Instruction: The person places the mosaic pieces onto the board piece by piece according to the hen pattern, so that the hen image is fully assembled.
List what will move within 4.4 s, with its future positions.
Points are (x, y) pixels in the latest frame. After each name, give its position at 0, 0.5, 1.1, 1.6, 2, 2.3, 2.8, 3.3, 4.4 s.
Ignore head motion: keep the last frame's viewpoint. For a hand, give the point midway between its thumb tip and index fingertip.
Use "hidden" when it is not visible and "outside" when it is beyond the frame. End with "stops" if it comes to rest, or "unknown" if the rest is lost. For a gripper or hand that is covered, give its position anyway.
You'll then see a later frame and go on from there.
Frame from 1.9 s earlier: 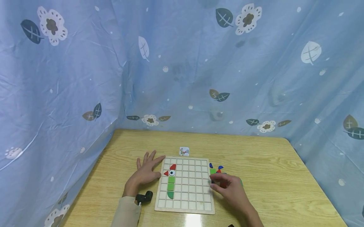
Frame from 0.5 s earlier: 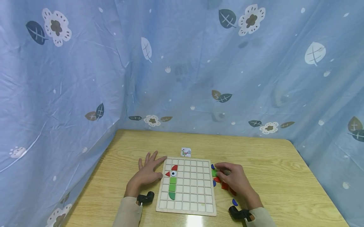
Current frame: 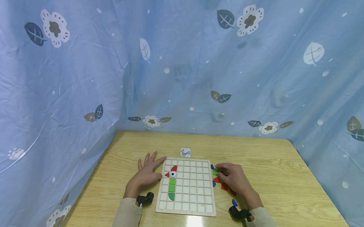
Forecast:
light green square tile: (216, 173) (216, 172) (216, 172) (214, 182) (198, 189) (185, 195) (179, 197) stops
right hand: (218, 172) (218, 172) (217, 172) (216, 181) (201, 189) (187, 194) (179, 199) (181, 198) (249, 190)

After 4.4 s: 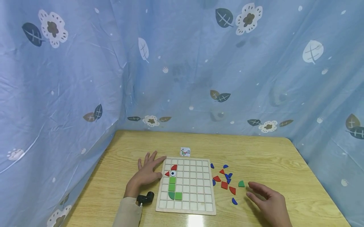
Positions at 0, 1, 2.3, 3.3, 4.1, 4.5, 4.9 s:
dark green quarter-circle tile: (241, 184) (250, 190) (214, 191) (186, 196) stops
right hand: (248, 189) (250, 190) (213, 193) (182, 198) (184, 196) (200, 193) (229, 194)

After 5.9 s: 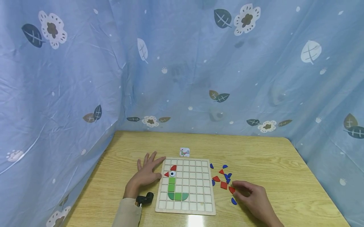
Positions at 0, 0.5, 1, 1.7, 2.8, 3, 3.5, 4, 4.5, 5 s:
red quarter-circle tile: (232, 190) (232, 189) (226, 187) (189, 186) (179, 188) stops
right hand: (234, 189) (234, 190) (228, 188) (191, 187) (177, 188) (177, 188) (193, 189) (231, 195) (234, 193) (229, 188)

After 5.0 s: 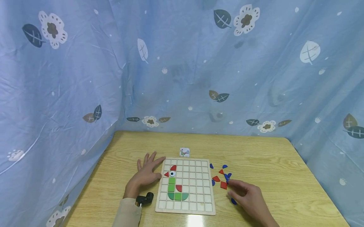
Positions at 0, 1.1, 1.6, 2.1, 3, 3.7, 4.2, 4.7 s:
red square tile: (224, 185) (224, 185) (206, 186) (188, 188) stops
red quarter-circle tile: (216, 178) (216, 178) (216, 178) (216, 178) (216, 178) (216, 178) (221, 185) (225, 190)
right hand: (228, 188) (226, 185) (208, 187) (190, 188) (186, 189) (209, 179) (220, 189) (228, 191)

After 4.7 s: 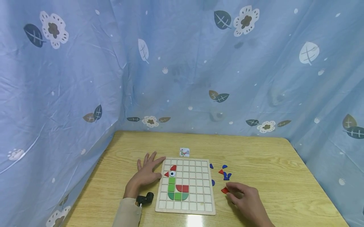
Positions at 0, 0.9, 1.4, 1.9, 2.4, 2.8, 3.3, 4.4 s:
red quarter-circle tile: (225, 190) (219, 189) (203, 189) (194, 188) stops
right hand: (228, 191) (218, 190) (202, 190) (191, 190) (191, 188) (192, 188) (213, 192) (228, 200)

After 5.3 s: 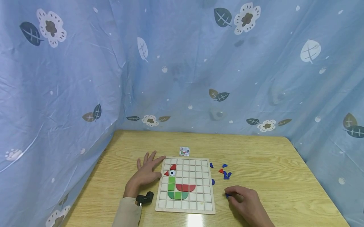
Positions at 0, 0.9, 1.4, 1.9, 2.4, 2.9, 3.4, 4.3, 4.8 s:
blue semicircle tile: (228, 195) (194, 182) stops
right hand: (228, 197) (193, 184) (190, 184) (190, 184) (209, 180) (233, 181) (228, 185) (223, 186) (226, 190)

